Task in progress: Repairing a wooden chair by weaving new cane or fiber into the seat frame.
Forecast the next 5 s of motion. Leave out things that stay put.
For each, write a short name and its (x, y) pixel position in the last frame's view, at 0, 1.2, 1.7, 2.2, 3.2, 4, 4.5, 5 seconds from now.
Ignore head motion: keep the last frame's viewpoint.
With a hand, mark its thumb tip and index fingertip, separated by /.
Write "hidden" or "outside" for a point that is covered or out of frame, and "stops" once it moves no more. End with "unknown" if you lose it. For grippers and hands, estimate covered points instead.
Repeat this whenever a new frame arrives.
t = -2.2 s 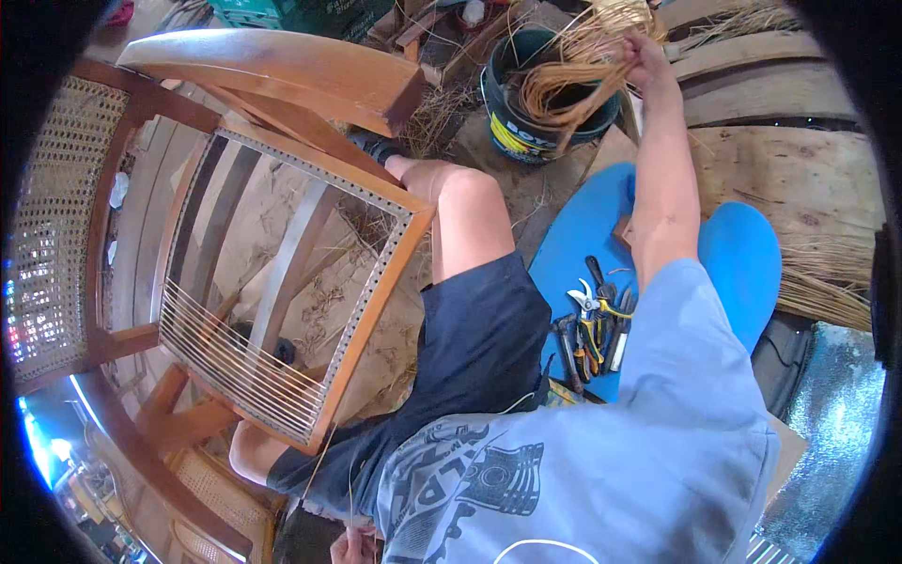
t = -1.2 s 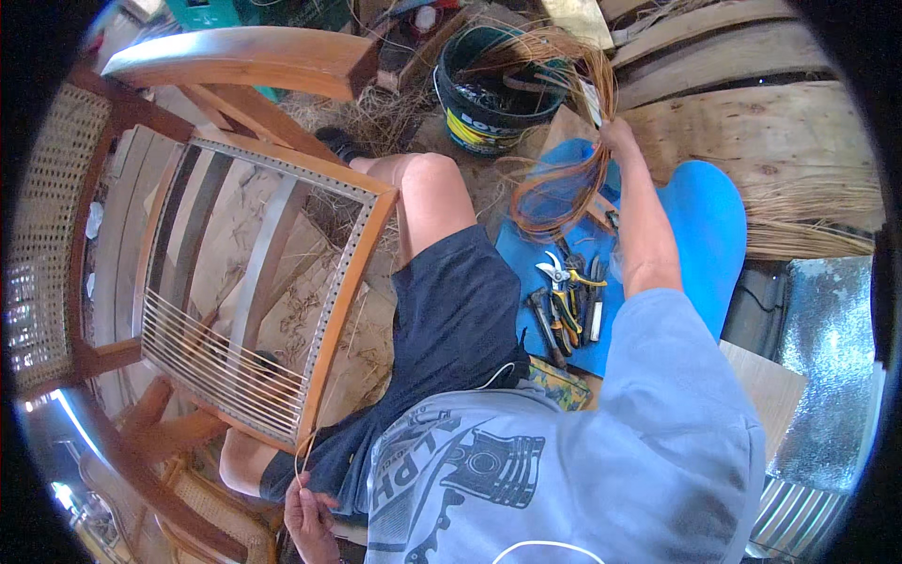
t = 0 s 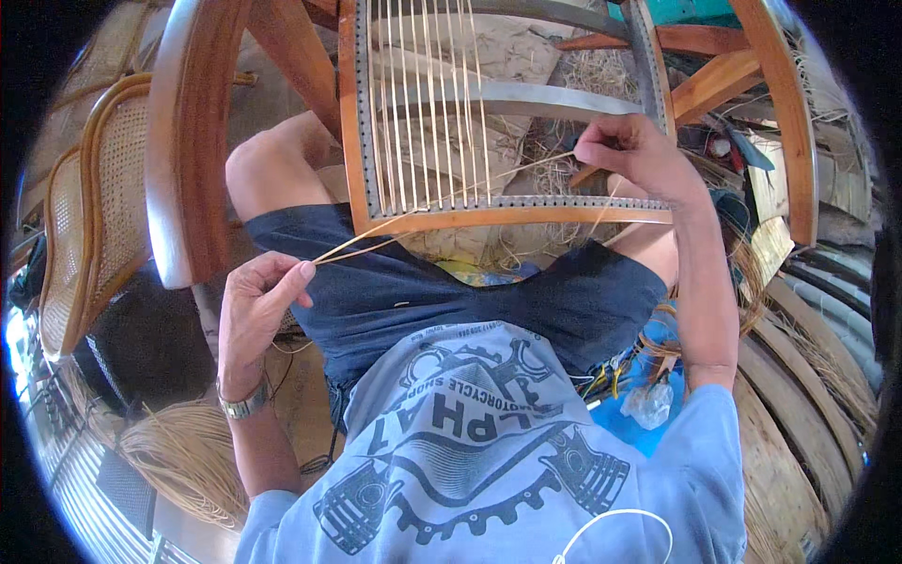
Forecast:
long loose cane strand: (423, 209) (362, 248) (436, 229) (406, 232) (436, 221) (444, 263) (427, 294) (488, 343)
left hand: (308, 266)/(310, 277) (257, 316)/(237, 283) (348, 271)/(351, 269) (310, 295)/(315, 301) (291, 294)/(296, 304) (265, 327)/(268, 333) (300, 343)/(294, 324) (494, 268)/(513, 251)
right hand: (577, 158)/(581, 160) (515, 179)/(520, 177) (586, 181)/(588, 175) (589, 148)/(595, 148) (597, 164)/(599, 162) (630, 217)/(627, 222) (536, 188)/(535, 169) (538, 279)/(537, 248)

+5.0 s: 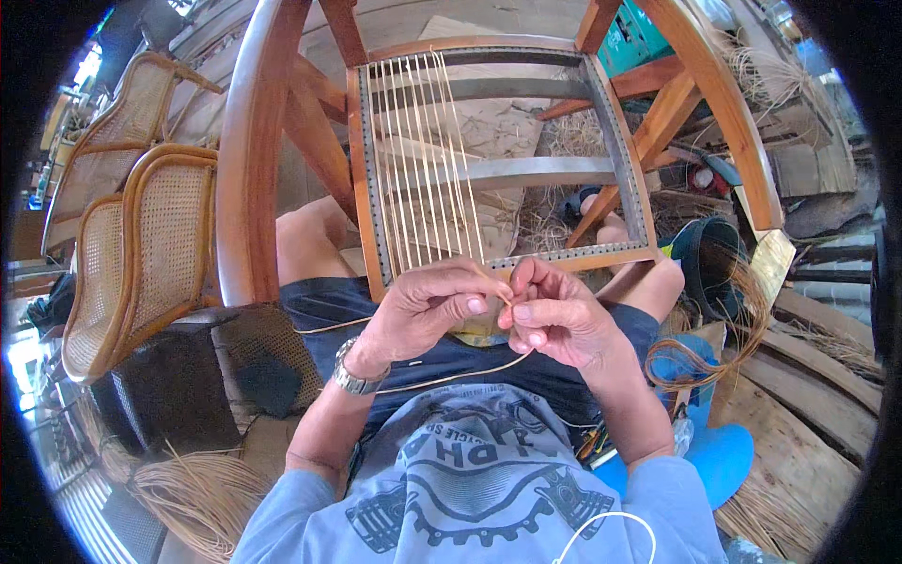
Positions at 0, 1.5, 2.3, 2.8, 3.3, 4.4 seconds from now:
long loose cane strand: (486, 371) (457, 360) (456, 362) (453, 364) (452, 363) (481, 367)
left hand: (484, 306)/(499, 292) (465, 273)/(469, 263) (443, 267)/(443, 261) (432, 267)/(429, 255) (421, 256)/(426, 250) (440, 262)/(439, 263)
right hand: (523, 312)/(519, 287) (475, 271)/(476, 275) (469, 276)/(461, 268) (463, 274)/(455, 267) (455, 274)/(451, 266) (476, 268)/(471, 261)

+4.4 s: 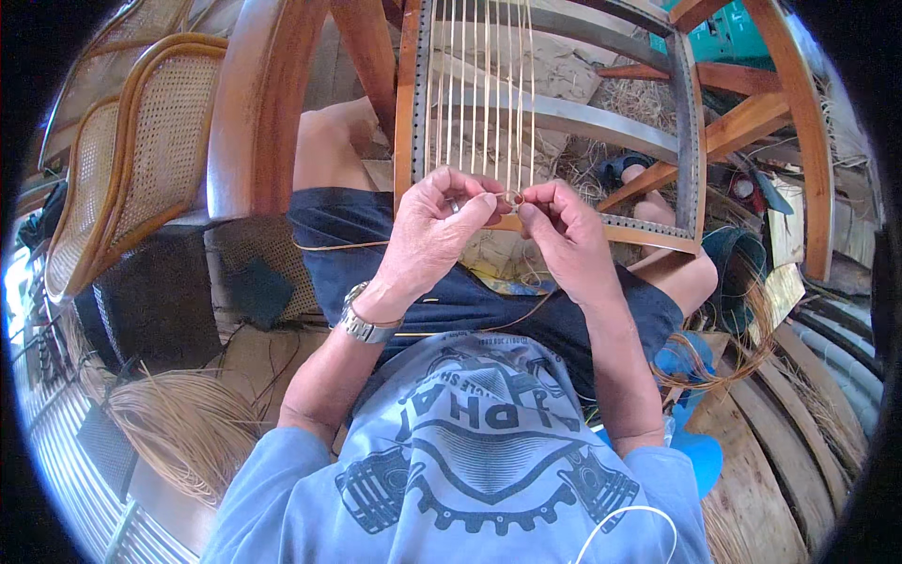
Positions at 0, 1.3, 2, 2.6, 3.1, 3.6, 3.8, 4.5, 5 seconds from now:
long loose cane strand: (507, 323) (466, 316) (481, 311) (485, 303) stops
short cane strand end: (521, 78) (521, 78) (521, 78) (521, 78) (521, 78) (533, 4) (557, 30) (582, 67) (579, 51)
left hand: (488, 195)/(486, 196) (496, 208)/(490, 208) (489, 209)/(488, 208) (489, 206)/(486, 210) (501, 146)/(491, 149) (529, 14)/(513, 21) (528, 37)/(530, 49) (549, 116)/(549, 122) (555, 114)/(555, 118)
right hand: (523, 211)/(519, 202) (511, 226)/(513, 217) (511, 220)/(509, 214) (511, 224)/(511, 224) (533, 221)/(533, 217) (549, 226)/(546, 225) (564, 210)/(560, 208) (555, 167)/(551, 163) (557, 158)/(553, 153)

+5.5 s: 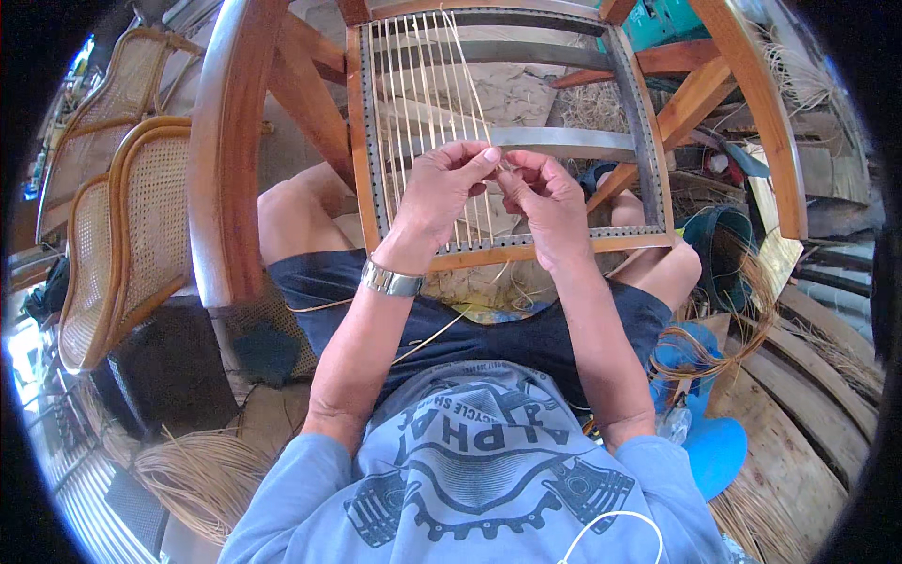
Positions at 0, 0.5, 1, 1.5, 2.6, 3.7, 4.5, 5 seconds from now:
short cane strand end: (472, 87) (466, 87) (461, 92) (464, 84) stops
left hand: (493, 153)/(494, 152) (486, 155)/(476, 139) (471, 156)/(480, 158) (477, 148)/(485, 152) (465, 136)/(464, 126) (475, 147)/(487, 157) (470, 127)/(474, 131) (472, 148)/(487, 168)
right hand: (507, 174)/(506, 163) (494, 183)/(488, 179) (488, 178)/(487, 188) (489, 170)/(480, 181) (479, 174)/(472, 180) (468, 180)/(464, 185) stops

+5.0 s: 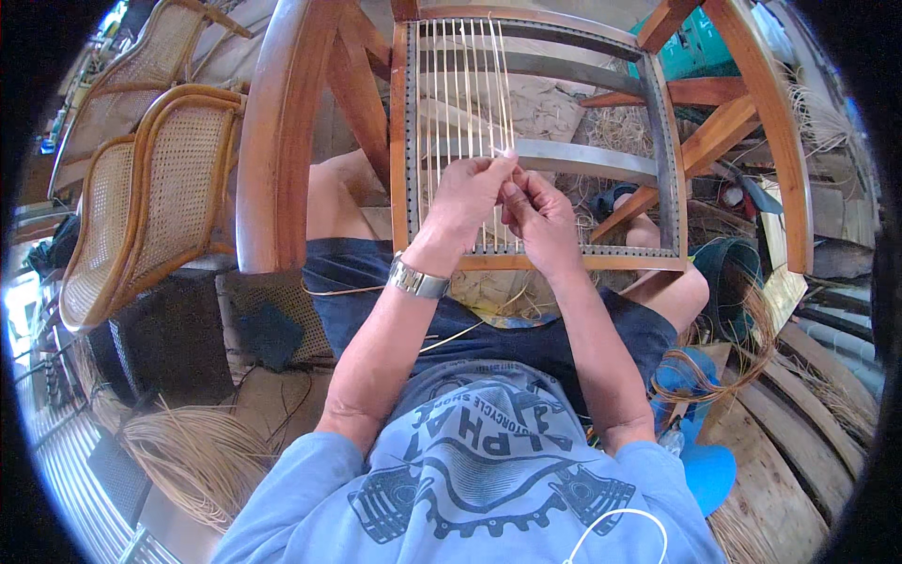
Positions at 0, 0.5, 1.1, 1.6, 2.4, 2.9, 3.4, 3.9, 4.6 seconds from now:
long loose cane strand: (462, 333) (465, 334) (486, 323) (461, 331) stops
short cane strand end: (506, 87) (500, 97) (492, 102) (500, 90) (490, 92) (488, 95) (489, 99) stops
left hand: (508, 155)/(520, 177) (501, 161)/(512, 174) (492, 183)/(496, 182) (505, 171)/(511, 165) (499, 168)/(502, 166) (494, 176)/(490, 161) (494, 182)/(488, 162) (493, 182)/(495, 170) (488, 173)/(493, 175)
right hand: (505, 182)/(498, 191) (501, 190)/(494, 197) (529, 204)/(520, 207) (515, 186)/(503, 188) (511, 164)/(508, 165) (498, 167)/(494, 167) (501, 174)/(504, 174) (501, 171)/(506, 173) (508, 193)/(506, 192)

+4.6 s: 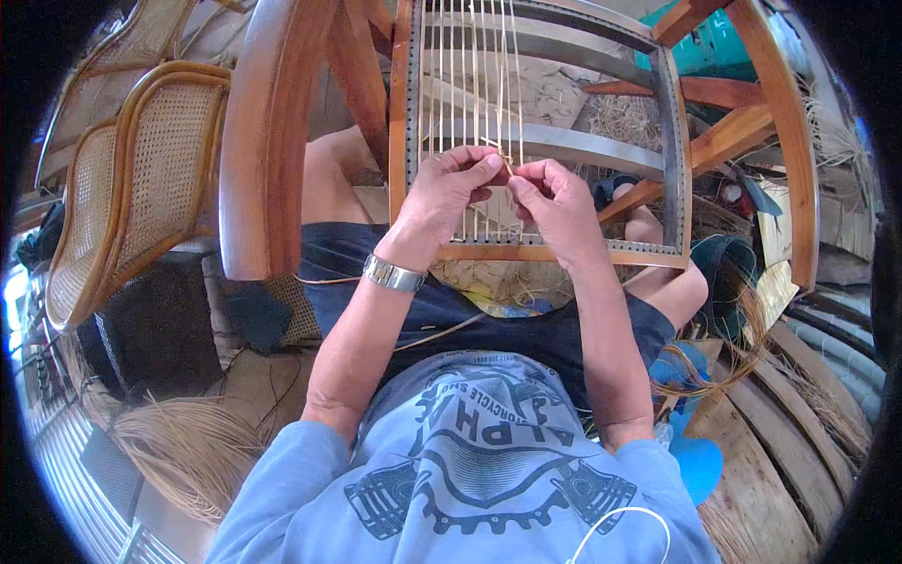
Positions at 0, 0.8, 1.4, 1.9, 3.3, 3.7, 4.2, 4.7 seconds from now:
long loose cane strand: (462, 324) (537, 332) (539, 335) hidden (463, 309) (488, 266) (483, 259) (491, 256)
yellow-handled pruning shears: hidden hidden hidden hidden (630, 408) (630, 408) (630, 408) (598, 393)
left hand: (494, 159)/(499, 161) (503, 177)/(501, 174) (519, 188)/(528, 190) (494, 164)/(507, 171) (478, 113)/(487, 128) (476, 125)/(482, 129) (462, 127)/(465, 127) (474, 130)/(479, 135)
right hand: (514, 181)/(512, 179) (519, 212)/(508, 202) (517, 211)/(510, 201) (504, 207)/(490, 191) (500, 195)/(495, 176) (636, 337)/(642, 318) (575, 414)/(621, 409) (556, 409)/(596, 406)

